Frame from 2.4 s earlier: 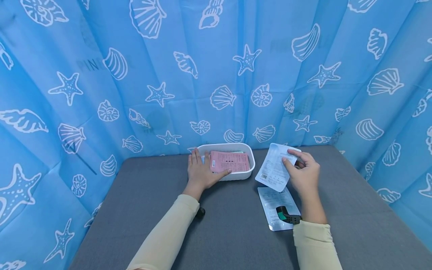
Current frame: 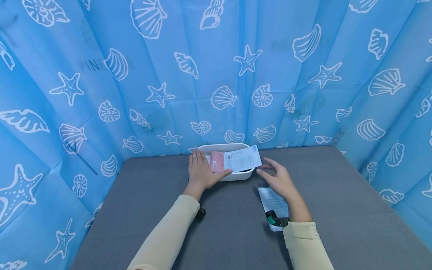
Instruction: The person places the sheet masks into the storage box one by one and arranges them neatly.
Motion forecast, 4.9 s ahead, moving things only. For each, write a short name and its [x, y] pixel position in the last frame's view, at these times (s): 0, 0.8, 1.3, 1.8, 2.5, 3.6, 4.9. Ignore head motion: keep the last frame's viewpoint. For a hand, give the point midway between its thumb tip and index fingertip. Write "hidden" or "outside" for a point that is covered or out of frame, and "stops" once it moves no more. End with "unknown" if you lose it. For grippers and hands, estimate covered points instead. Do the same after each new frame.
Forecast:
white sheet mask packet: [242, 159] [238, 159] [236, 160] [232, 161] stops
right hand: [265, 164] [258, 169] [256, 170] [255, 171] [266, 168] [287, 189] [283, 194]

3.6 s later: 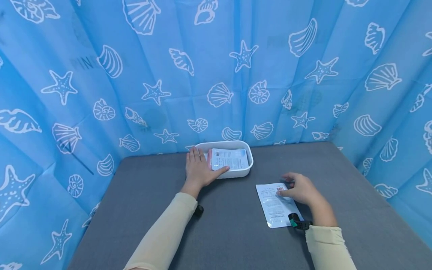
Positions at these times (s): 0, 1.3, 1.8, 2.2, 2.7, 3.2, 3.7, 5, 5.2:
pale blue sheet mask packet: [278, 205] [278, 205] [279, 205] [279, 205] [279, 205] [274, 201] [272, 192] [260, 161] [257, 159]
right hand: [284, 186] [281, 191] [281, 194] [281, 194] [281, 193] [276, 187] [276, 177] [279, 158] [275, 158]

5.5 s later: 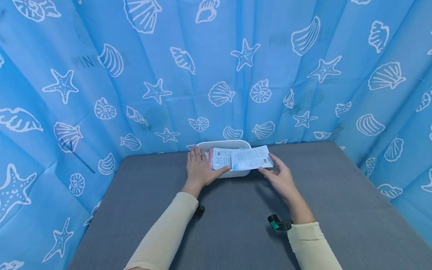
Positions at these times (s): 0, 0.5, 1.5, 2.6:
pale blue sheet mask packet: [252, 158] [244, 157] [235, 155] [231, 157]
right hand: [269, 160] [263, 162] [253, 162] [252, 162]

